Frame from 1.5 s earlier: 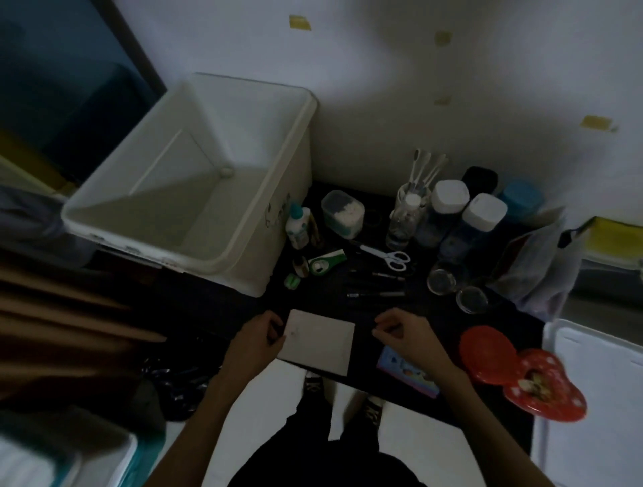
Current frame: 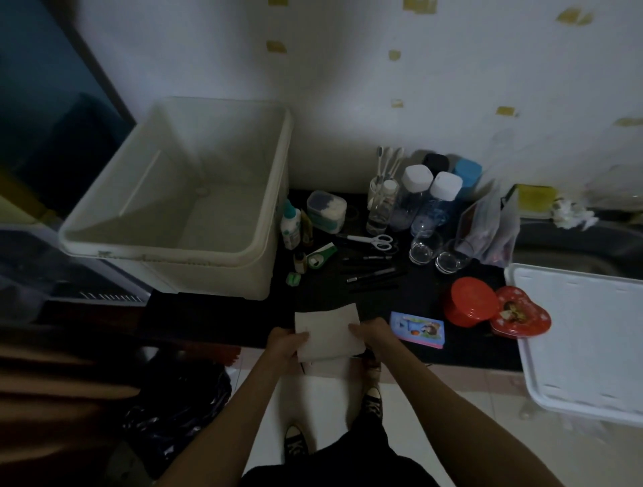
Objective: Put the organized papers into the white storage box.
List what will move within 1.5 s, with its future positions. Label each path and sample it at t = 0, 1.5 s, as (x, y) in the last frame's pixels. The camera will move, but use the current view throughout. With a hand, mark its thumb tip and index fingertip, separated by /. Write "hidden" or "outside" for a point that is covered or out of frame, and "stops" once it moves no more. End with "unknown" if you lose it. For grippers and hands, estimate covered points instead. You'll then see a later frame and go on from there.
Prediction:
white paper stack: (329, 333) (174, 191)
left hand: (308, 339)/(302, 335) (149, 187)/(160, 178)
right hand: (350, 327)/(360, 330) (220, 169)/(224, 172)

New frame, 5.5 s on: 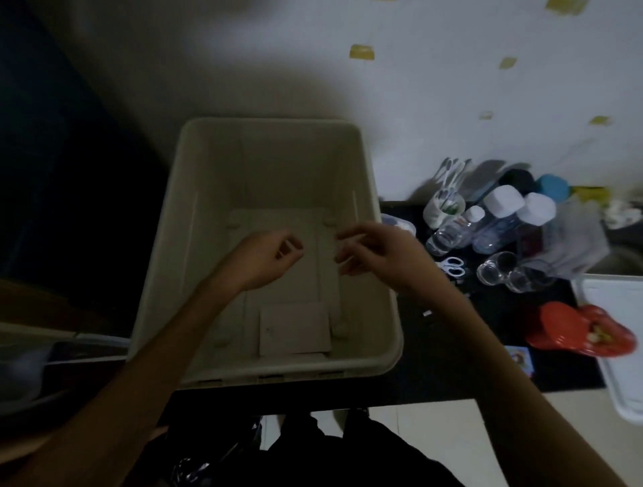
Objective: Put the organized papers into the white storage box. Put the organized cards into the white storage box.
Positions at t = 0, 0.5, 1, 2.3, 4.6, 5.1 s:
blue cartoon card stack: (517, 360) (517, 360) (503, 359) (464, 258) (297, 338) (297, 338)
left hand: (300, 252)/(300, 249) (519, 336)/(516, 325) (494, 376)/(486, 347) (453, 276)/(436, 238) (259, 324)/(254, 333) (259, 330)/(256, 332)
right hand: (347, 245)/(339, 237) (539, 331)/(537, 320) (515, 373)/(509, 352) (467, 279)/(457, 232) (322, 321)/(334, 326) (319, 311)/(331, 307)

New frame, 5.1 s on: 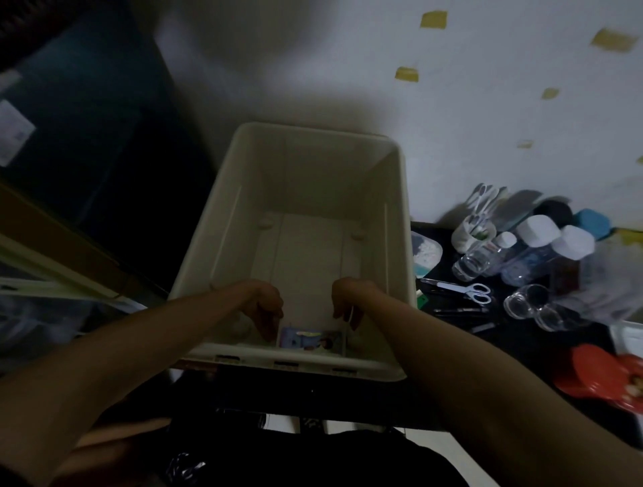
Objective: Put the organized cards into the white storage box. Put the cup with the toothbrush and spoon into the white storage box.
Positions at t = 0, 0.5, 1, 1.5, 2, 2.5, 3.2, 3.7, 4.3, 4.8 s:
white mug with toothbrushes: (472, 233) (472, 233) (472, 233) (472, 233) (476, 230) (473, 228) (468, 163) (316, 206) (271, 261) (259, 238)
left hand: (277, 326)/(273, 329) (285, 291)/(283, 296) (438, 219)/(434, 219) (471, 234)/(464, 239) (478, 245)/(471, 247) (461, 233)/(455, 236) (438, 171)/(439, 175) (290, 224)/(293, 223) (250, 250)/(243, 244) (254, 238)/(258, 232)
right hand: (337, 316)/(349, 315) (330, 281)/(332, 280) (490, 227)/(489, 227) (507, 210)/(517, 212) (485, 222)/(480, 211) (476, 227)/(478, 219) (473, 177)/(491, 158) (336, 198)/(328, 209) (279, 257)/(273, 259) (283, 233)/(292, 257)

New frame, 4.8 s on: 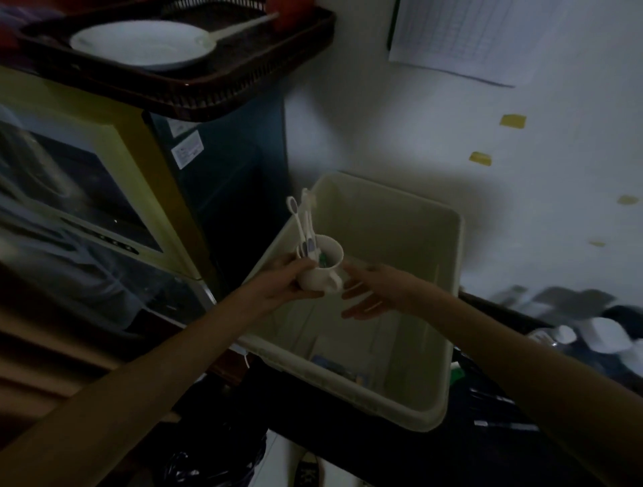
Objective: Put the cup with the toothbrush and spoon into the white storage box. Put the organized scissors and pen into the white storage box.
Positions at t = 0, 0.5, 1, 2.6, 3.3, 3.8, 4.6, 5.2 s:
white mug with toothbrushes: (320, 264) (327, 268) (307, 314) (295, 346) stops
bunch of black pens: (504, 415) (504, 415) (504, 415) (504, 415) (504, 415) (497, 417) (479, 409) (526, 406)
left hand: (316, 262)/(320, 259) (304, 291)/(301, 258) (289, 317)/(289, 302) (284, 333)/(280, 332) (519, 380)/(513, 376) (498, 449)/(488, 441) (473, 455)/(473, 459) (542, 465)/(509, 430)
right hand: (342, 264)/(343, 288) (338, 265)/(339, 276) (320, 306)/(320, 314) (314, 313)/(326, 312) (570, 402)/(571, 405) (520, 456)/(518, 412) (510, 433)/(502, 409) (529, 409)/(529, 413)

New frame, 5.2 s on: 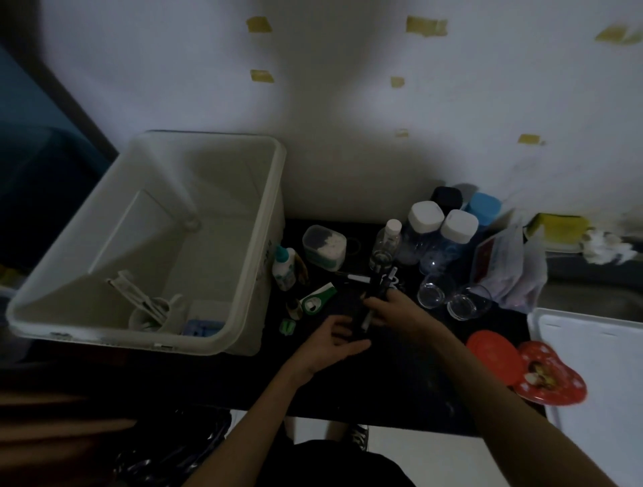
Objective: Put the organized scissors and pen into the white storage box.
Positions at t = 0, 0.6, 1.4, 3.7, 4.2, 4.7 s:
bunch of black pens: (373, 299) (333, 255) (170, 216) (215, 288) stops
left hand: (368, 343)/(353, 324) (350, 291)/(351, 281) (134, 240)/(129, 239) (191, 282)/(185, 292) (193, 276)/(190, 288) (195, 279)/(192, 290)
right hand: (364, 301)/(363, 304) (314, 248)/(315, 250) (148, 215)/(163, 224) (228, 286)/(234, 278) (231, 289)/(234, 276) (231, 286)/(234, 272)

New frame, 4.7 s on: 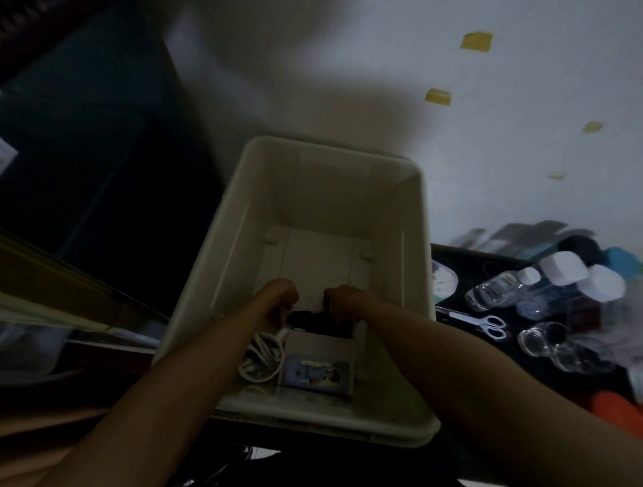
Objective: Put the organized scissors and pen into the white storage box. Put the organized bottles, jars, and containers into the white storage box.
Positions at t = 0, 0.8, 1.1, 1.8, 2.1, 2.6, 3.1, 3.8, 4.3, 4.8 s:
gold cosmetic tube: hidden hidden (430, 311) (436, 307) (489, 302) (555, 255) (399, 276) (365, 378) (370, 382) (370, 382)
small amber bottle with black cap: hidden hidden hidden (417, 347) (455, 349) (511, 293) (323, 303) (307, 337) (310, 336) (361, 338)
left hand: (292, 308)/(287, 319) (484, 323)/(483, 317) (475, 371)/(460, 349) (419, 351)/(424, 352) (460, 354)/(464, 352) (484, 286)/(500, 270) (328, 289)/(332, 274) (322, 325)/(319, 315) (325, 331)/(321, 318) (370, 340)/(366, 326)
right hand: (338, 320)/(332, 301) (470, 339)/(468, 329) (458, 344)/(456, 330) (442, 304)/(444, 308) (499, 297)/(503, 307) (591, 241)/(567, 239) (414, 258)/(407, 242) (362, 384)/(370, 373) (361, 356)/(368, 352) (395, 288)/(396, 292)

